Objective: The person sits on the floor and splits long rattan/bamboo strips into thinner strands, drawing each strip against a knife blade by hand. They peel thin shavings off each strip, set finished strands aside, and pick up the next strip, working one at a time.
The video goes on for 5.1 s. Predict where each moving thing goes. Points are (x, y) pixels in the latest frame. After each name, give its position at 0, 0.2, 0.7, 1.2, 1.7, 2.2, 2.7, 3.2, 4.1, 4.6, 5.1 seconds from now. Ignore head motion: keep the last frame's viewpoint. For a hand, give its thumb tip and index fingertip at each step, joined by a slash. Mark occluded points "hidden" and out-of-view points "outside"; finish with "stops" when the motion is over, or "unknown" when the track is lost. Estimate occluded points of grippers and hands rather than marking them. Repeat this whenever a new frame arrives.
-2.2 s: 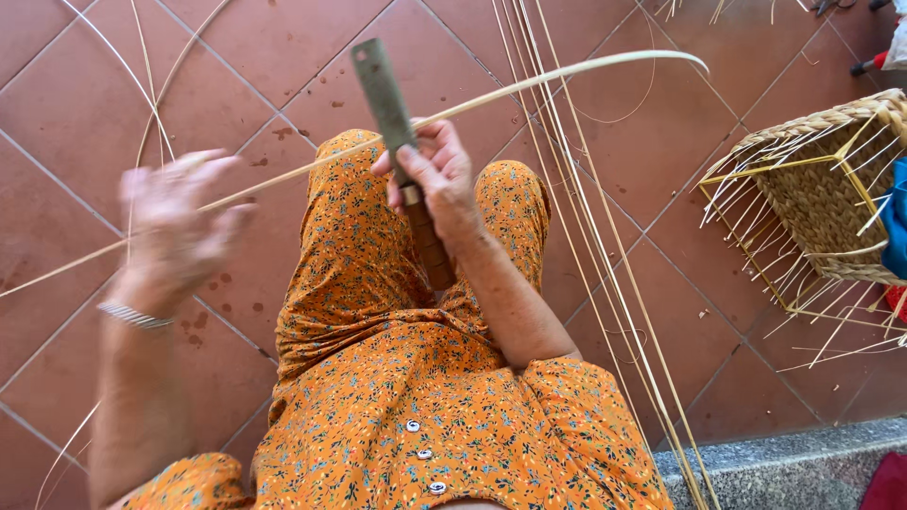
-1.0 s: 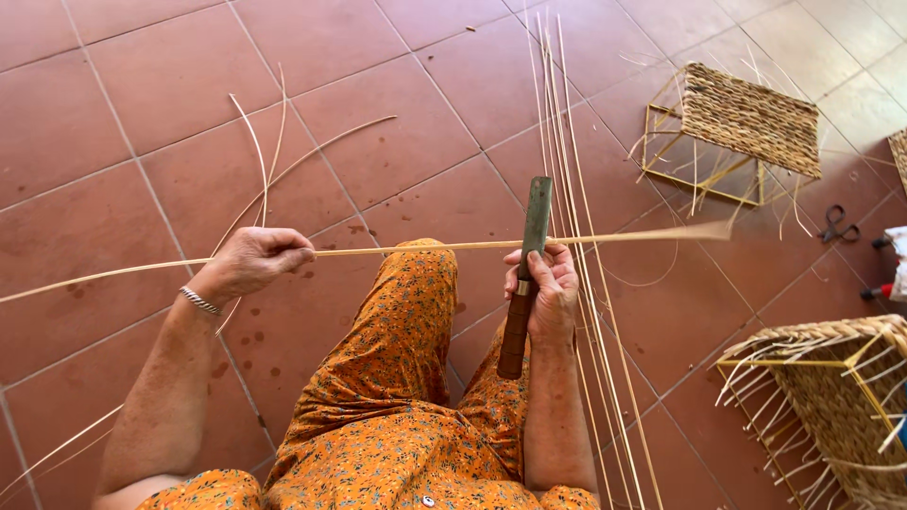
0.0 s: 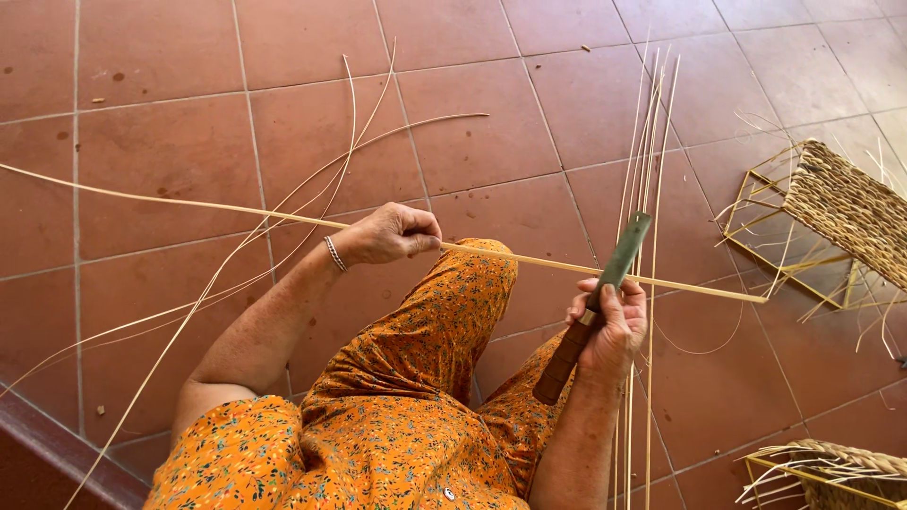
knife with wooden handle: (594, 305) (575, 299) (574, 290) (538, 293) (597, 311) (546, 380) (535, 410) (578, 382) (553, 401) (553, 408) (553, 409)
long rattan strip: (340, 225) (356, 230) (307, 218) (286, 230) (328, 223) (394, 245) (406, 244) (410, 258) (452, 259) (455, 254) (457, 253)
left hand: (438, 245)/(438, 248) (463, 247)/(465, 248) (496, 253)/(498, 249) (527, 264)/(528, 258) (492, 256)/(494, 254) (481, 261)/(479, 257) (485, 273)/(480, 268) (484, 296)/(484, 290) (534, 361)/(538, 352) (536, 367)/(542, 358) (537, 368)/(543, 360)
right hand: (607, 285)/(615, 277) (585, 279)/(596, 273) (584, 274)/(594, 265) (551, 274)/(562, 267) (620, 298)/(626, 287) (564, 371)/(563, 359) (551, 401)/(550, 369) (594, 393)/(583, 345) (582, 418)/(544, 358) (582, 427)/(541, 361) (579, 426)/(542, 361)

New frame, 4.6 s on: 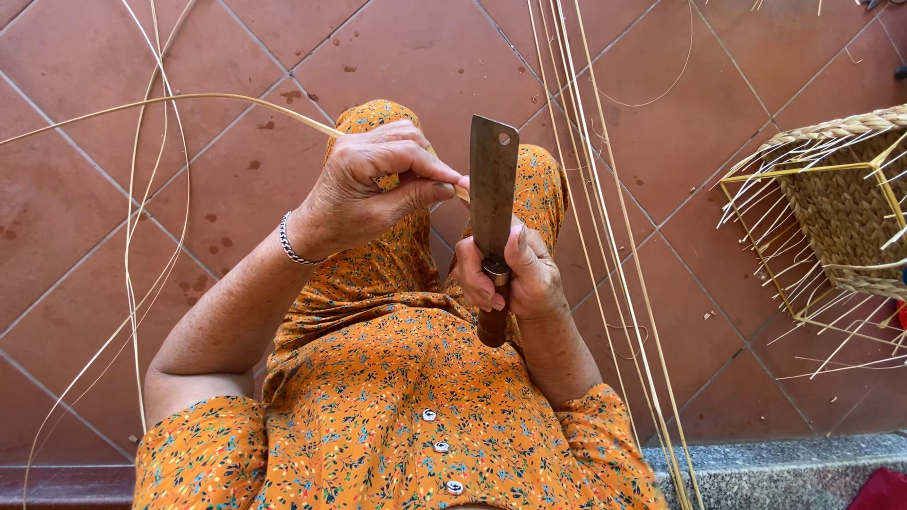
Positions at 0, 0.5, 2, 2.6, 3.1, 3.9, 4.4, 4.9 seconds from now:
knife with wooden handle: (492, 227) (492, 228) (506, 228) (504, 234) (504, 234) (497, 228) (492, 215) (516, 224)
long rattan strip: (269, 105) (271, 101) (274, 125) (275, 122) (275, 122) (276, 128) (278, 155) (283, 169)
right hand: (525, 232)/(461, 182) (523, 232)/(462, 182) (539, 232)/(473, 182) (537, 241)/(471, 190) (539, 240)/(471, 191) (530, 231)/(475, 186) (524, 225)/(486, 196) (548, 234)/(478, 180)

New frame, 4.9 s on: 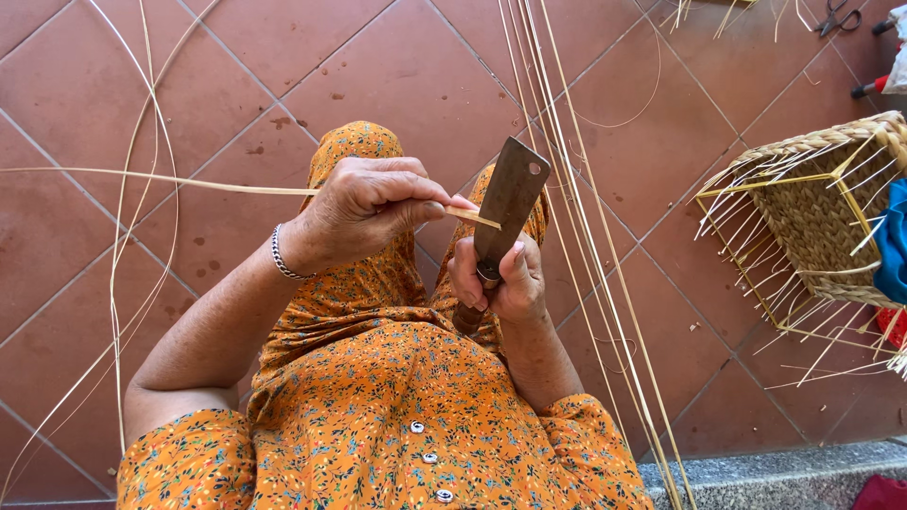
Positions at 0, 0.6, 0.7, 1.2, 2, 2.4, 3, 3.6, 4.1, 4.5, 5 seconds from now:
knife with wooden handle: (495, 238) (486, 238) (485, 239) (506, 229) (453, 383) (496, 458) (535, 174) (533, 131) (450, 197) (475, 152) (464, 126)
long rattan strip: (269, 190) (268, 190) (269, 184) (282, 176) (329, 218) (307, 229) (328, 175) (310, 157) (416, 165) (394, 140) (383, 126)
left hand: (442, 215)/(448, 202) (451, 219)/(453, 206) (449, 218)/(448, 207) (437, 209)/(436, 198) (403, 354)/(411, 345) (420, 446)/(404, 431) (410, 300)/(416, 272) (388, 195)/(398, 197) (407, 166)/(402, 160) (388, 149)/(390, 142) (361, 132)/(368, 133)
right hand: (525, 246)/(458, 197) (521, 245)/(461, 204) (518, 246)/(462, 205) (541, 237)/(479, 189) (513, 363)/(466, 407) (526, 431)/(438, 475) (582, 175)/(501, 159) (564, 100)/(515, 82) (486, 191)/(433, 163) (505, 116)/(440, 105) (487, 84)/(431, 77)

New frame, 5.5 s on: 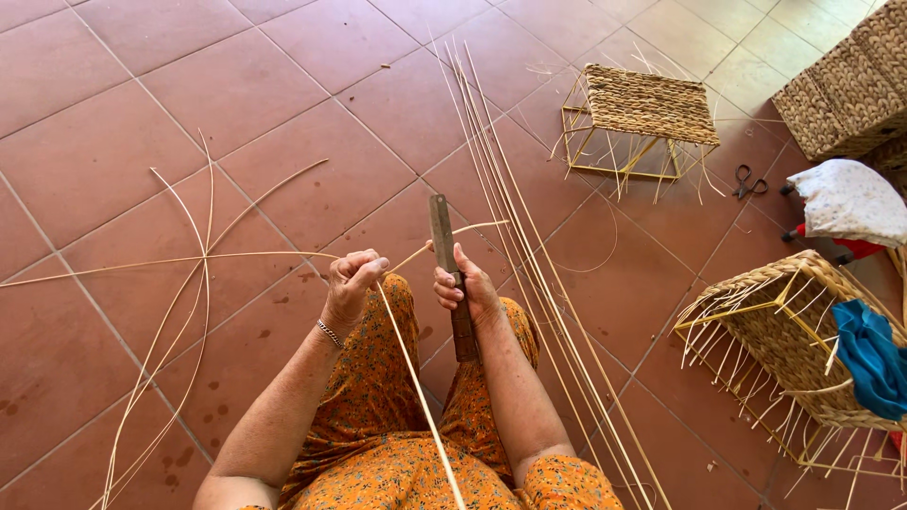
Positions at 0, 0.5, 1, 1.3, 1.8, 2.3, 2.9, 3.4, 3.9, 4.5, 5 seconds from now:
knife with wooden handle: (451, 275) (465, 263) (456, 273) (460, 283) (478, 370) outside (473, 291) (466, 269) (487, 264) (457, 296) (449, 287)
long rattan strip: (380, 278) (372, 272) (404, 248) (439, 259) (511, 337) (477, 431) (391, 377) (394, 329) (386, 308) (410, 277) (407, 289)
left hand: (388, 259)/(382, 281) (387, 251)/(384, 272) (400, 237)/(398, 257) (426, 260)/(426, 257) (409, 426)/(411, 392) outside (359, 376)/(374, 357) (381, 297)/(369, 321) (381, 283)/(369, 304) (404, 285)/(405, 276) (402, 286)/(395, 297)
right hand: (457, 231)/(421, 232) (471, 213)/(439, 213) (477, 240)/(433, 232) (484, 260)/(438, 257) (507, 381)/(444, 431) (469, 499)/outside (505, 285)/(443, 291) (491, 246)/(445, 244) (504, 232)/(466, 228) (487, 281)/(434, 261) (472, 257)/(421, 271)

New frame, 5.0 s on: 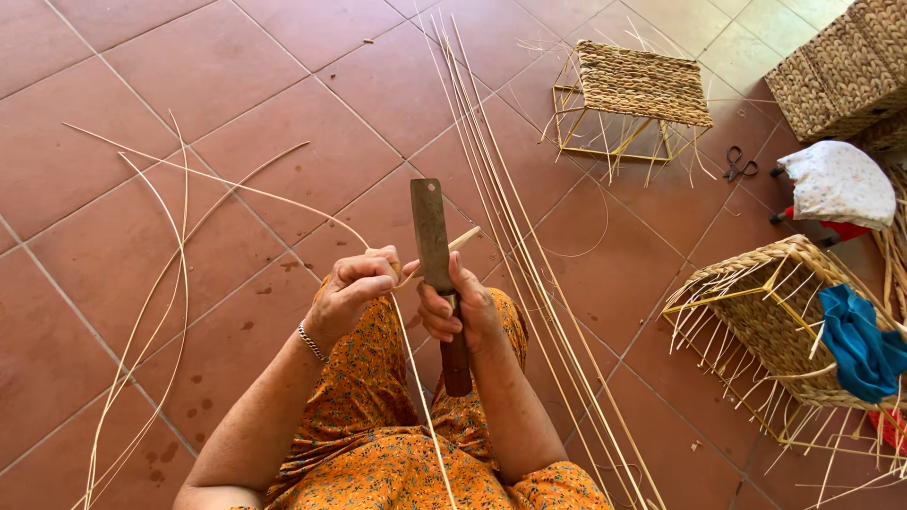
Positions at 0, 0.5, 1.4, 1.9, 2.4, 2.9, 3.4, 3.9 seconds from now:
knife with wooden handle: (439, 283) (444, 266) (465, 253) (465, 245) (506, 322) outside (513, 327) (481, 287)
long rattan strip: (395, 286) (393, 276) (387, 270) (417, 228) (450, 353) (524, 509) (436, 420) (438, 354)
left hand: (390, 283)/(383, 295) (397, 259)/(377, 282) (390, 271)/(398, 272) (407, 234)/(404, 230) (431, 350)/(431, 338) outside/(351, 486) (403, 391)/(413, 375) (426, 342)/(421, 331)
right hand: (463, 252)/(410, 267) (461, 228)/(413, 239) (473, 202)/(430, 214) (493, 219)/(439, 207) (534, 322)/(456, 336) outside (551, 327)/(479, 325) (513, 261)/(456, 257)

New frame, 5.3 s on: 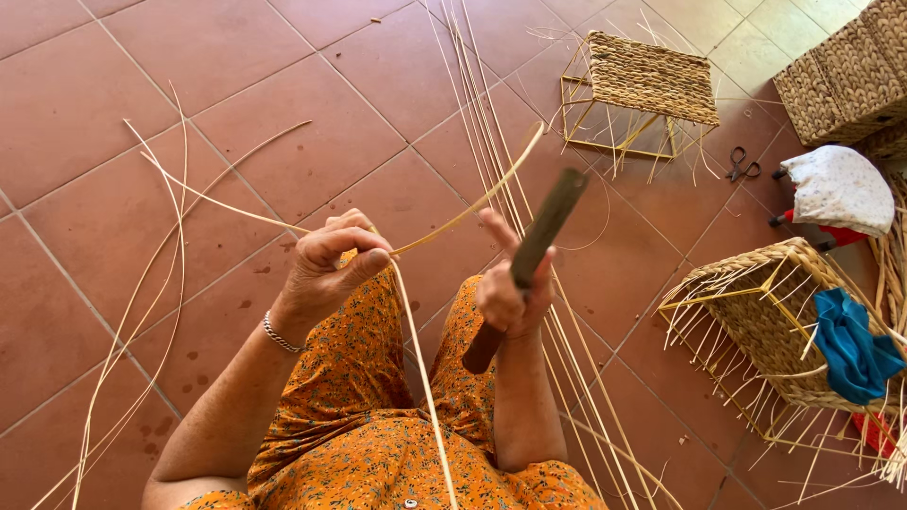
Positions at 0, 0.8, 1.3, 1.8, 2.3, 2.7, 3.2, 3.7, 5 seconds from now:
knife with wooden handle: (524, 269) (445, 268) (447, 254) (463, 247) (474, 242) (454, 248) (447, 295) hidden (479, 278)
long rattan strip: (395, 255) (397, 260) (380, 250) (371, 246) (392, 213) (428, 228) (444, 315) (581, 474) (422, 341)
left hand: (393, 262)/(389, 263) (388, 255)/(386, 262) (384, 236)/(372, 256) (390, 227)/(377, 248) (380, 220)/(386, 219) (415, 235)/(411, 228) (409, 306)/(404, 299) (376, 509)/(345, 492) (418, 350)/(407, 335)
right hand: (548, 246)/(481, 215) (469, 237)/(419, 235) (465, 214)/(422, 211) (475, 198)/(436, 196) (495, 208)/(443, 190) (480, 232)/(428, 218) (482, 302)/(418, 314) outside (513, 255)/(453, 253)

